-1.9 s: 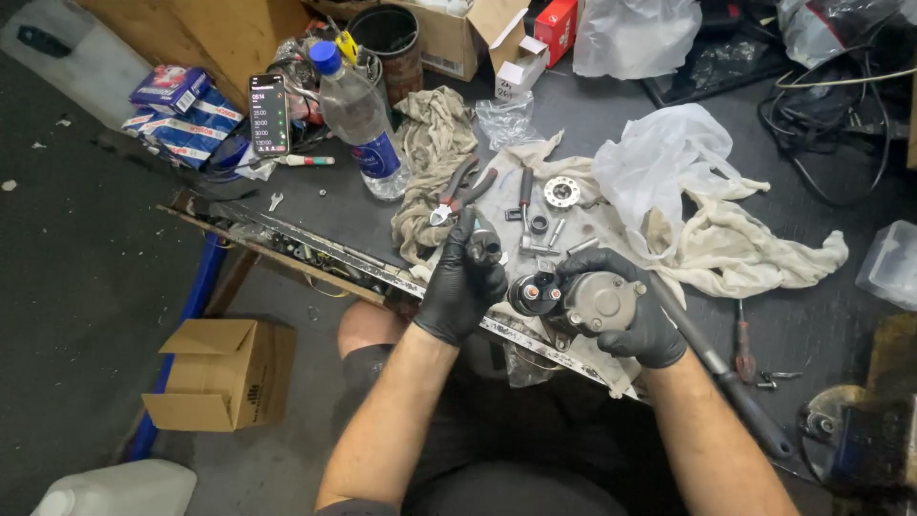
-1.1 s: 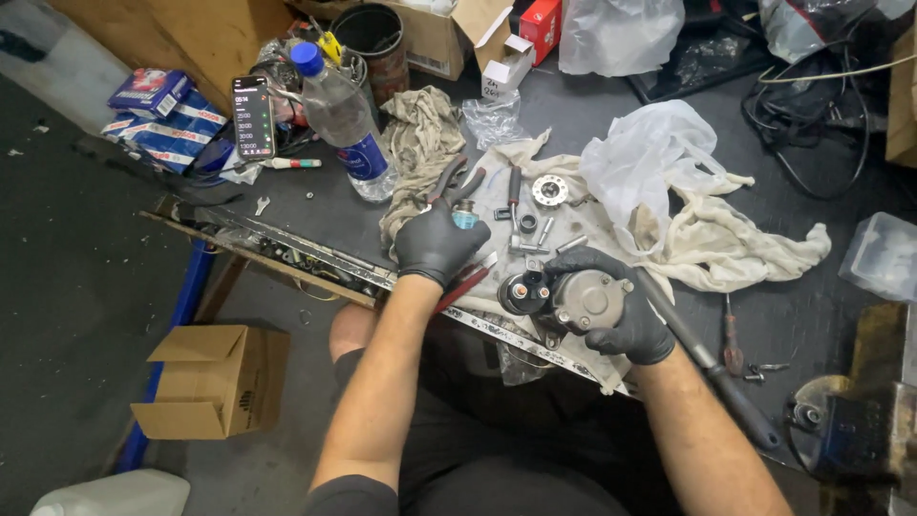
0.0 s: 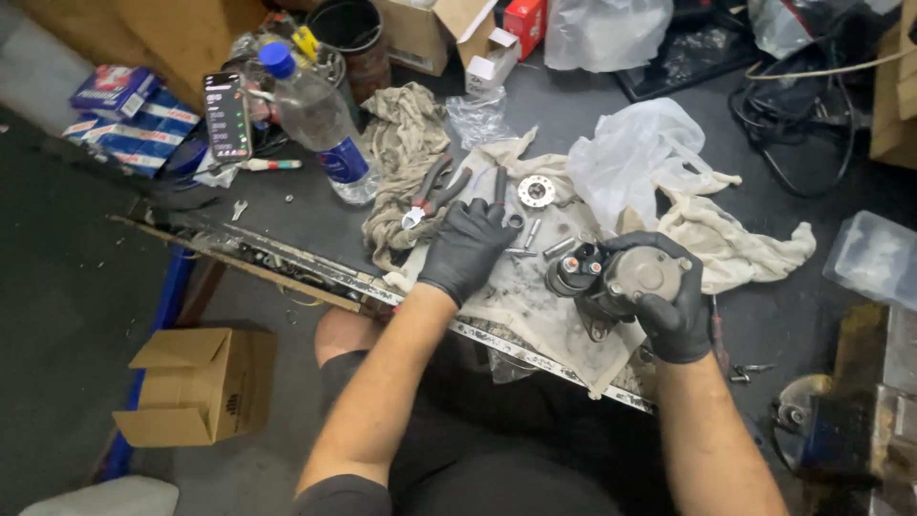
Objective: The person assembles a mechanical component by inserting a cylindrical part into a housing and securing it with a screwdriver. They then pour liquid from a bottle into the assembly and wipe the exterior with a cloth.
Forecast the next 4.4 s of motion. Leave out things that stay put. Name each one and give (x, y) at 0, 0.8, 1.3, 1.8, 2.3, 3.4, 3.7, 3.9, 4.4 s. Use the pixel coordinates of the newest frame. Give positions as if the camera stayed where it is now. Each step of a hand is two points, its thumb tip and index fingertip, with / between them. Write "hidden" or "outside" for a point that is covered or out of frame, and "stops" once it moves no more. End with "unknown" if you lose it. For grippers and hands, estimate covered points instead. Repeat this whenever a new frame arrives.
starter motor with black solenoid: (623, 277) (584, 316) (542, 300) (543, 286) (529, 312) (529, 312) (529, 312) (529, 312) (510, 304)
small ratchet wrench: (500, 198) (496, 257) (506, 230) (480, 273) (475, 292) (492, 287) (495, 286) (494, 286) (446, 298)
long steel socket: (559, 247) (559, 247) (559, 247) (559, 247) hidden (546, 287) (529, 268) (517, 276) (475, 287)
left hand: (493, 239)/(510, 232) (514, 256)/(503, 249) (513, 220)/(490, 237) (518, 285)/(490, 262) (486, 292)/(478, 281) (532, 336)/(523, 316) (532, 329)/(516, 318) (525, 327)/(508, 320) (470, 297)/(451, 292)
right hand: (621, 290)/(612, 242) (551, 334)/(558, 280) (506, 345)/(506, 300) (503, 360)/(513, 302) (564, 248)/(565, 233) (542, 260)/(538, 245) (530, 277)/(541, 252) (525, 279)/(536, 259) (525, 336)/(495, 292)

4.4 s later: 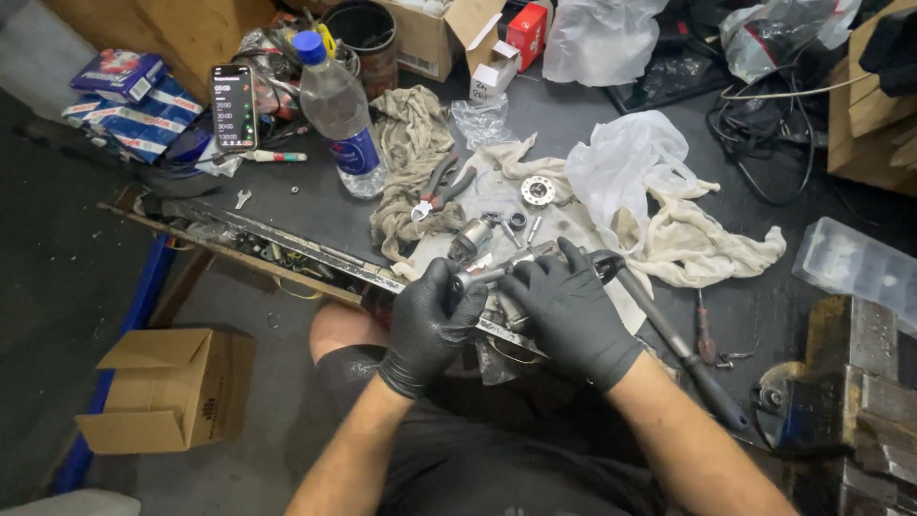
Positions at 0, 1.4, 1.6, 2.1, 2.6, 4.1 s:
starter motor with black solenoid: (519, 294) (606, 261) (633, 275) (661, 286) (624, 285) (545, 296)
small ratchet wrench: (458, 287) (478, 322) (476, 316) (516, 363) (505, 367) (495, 267)
long steel socket: (489, 275) (483, 318) (480, 313) (527, 356) hidden (515, 266)
left hand: (484, 285)/(464, 280) (489, 307)/(474, 298) (471, 325)/(469, 303) (537, 366)/(522, 351) (552, 388)/(541, 387) (511, 274)/(501, 260)
right hand: (530, 327)/(503, 283) (578, 275)/(612, 223) (606, 289)/(640, 238) (612, 304)/(670, 251) (598, 294)/(641, 256) (520, 329)/(537, 264)

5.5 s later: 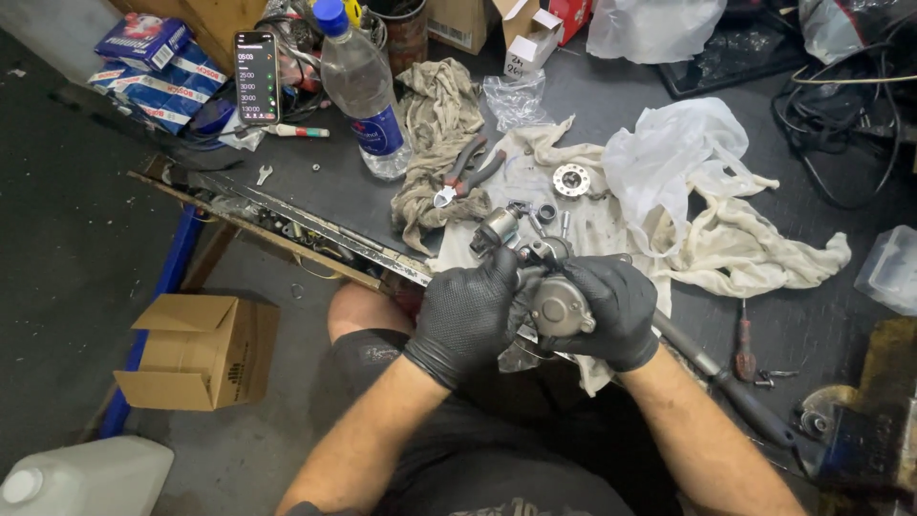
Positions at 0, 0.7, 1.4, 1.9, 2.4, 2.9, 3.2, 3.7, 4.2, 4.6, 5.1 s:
small ratchet wrench: (507, 284) (513, 286) (509, 288) (503, 285) (502, 291) (467, 281) (462, 277) (490, 289) (496, 291) (496, 292) (467, 283)
long steel socket: hidden hidden hidden hidden (521, 284) (524, 289) (526, 287) (525, 286) (526, 285) (522, 285) (497, 286)
left hand: (526, 283)/(508, 265) (515, 283)/(541, 251) (517, 294)/(502, 277) (535, 278)/(502, 279) (499, 303)/(484, 288) (503, 307)/(495, 295) (506, 301)/(507, 287) (495, 307)/(495, 287) (488, 298)/(491, 283) (490, 303)/(484, 294) (471, 294)/(470, 275)
right hand: (532, 332)/(564, 266) (532, 329)/(569, 267) (535, 341)/(562, 270) (534, 334)/(556, 270) (540, 341)/(552, 274) (541, 348)/(554, 279) (536, 342)/(554, 278) (541, 344)/(553, 277) stops

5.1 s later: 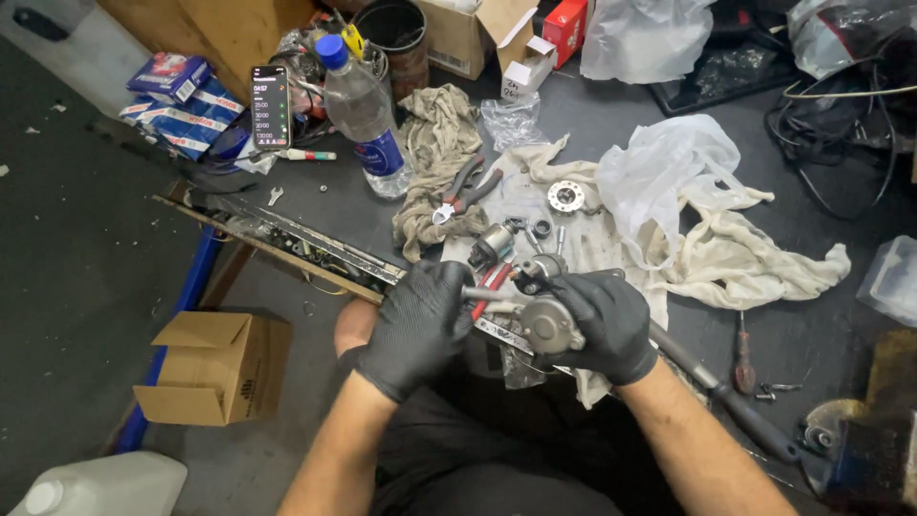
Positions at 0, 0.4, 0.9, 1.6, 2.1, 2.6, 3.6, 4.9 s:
starter motor with black solenoid: (546, 314) (591, 312) (574, 319) (610, 292) (610, 298) (607, 301) stops
red utility knife: (490, 288) (494, 284) (465, 230) (458, 243) stops
small ratchet wrench: (461, 292) (467, 297) (442, 244) (520, 232) stops
long steel socket: (490, 295) (482, 309) (461, 254) (532, 239) (538, 246) stops
left hand: (467, 304)/(465, 285) (485, 309)/(463, 297) (457, 258)/(441, 246) (547, 273)/(548, 250) (584, 282)/(575, 284) (578, 284)/(571, 284) (573, 289)/(575, 272) (564, 292)/(559, 289)
right hand: (535, 355)/(552, 285) (560, 353)/(594, 285) (552, 359)/(577, 288) (581, 320)/(612, 261) (576, 324)/(603, 267) (577, 324)/(603, 270) stops

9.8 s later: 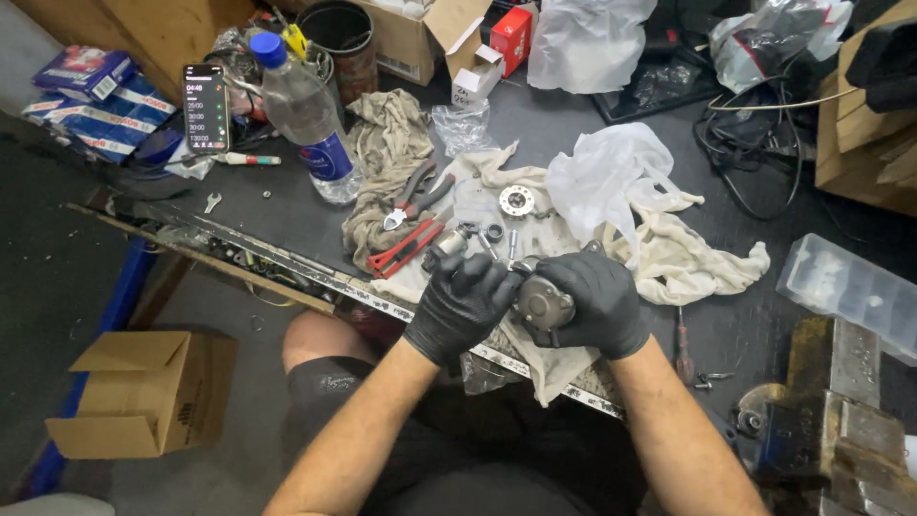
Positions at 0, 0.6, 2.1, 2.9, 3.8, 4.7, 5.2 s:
left hand: (509, 288)/(513, 282) (516, 283)/(509, 281) (470, 286)/(471, 279) (463, 300)/(465, 295) (510, 291)/(510, 286) (512, 291)/(504, 291) (511, 294)/(504, 297)

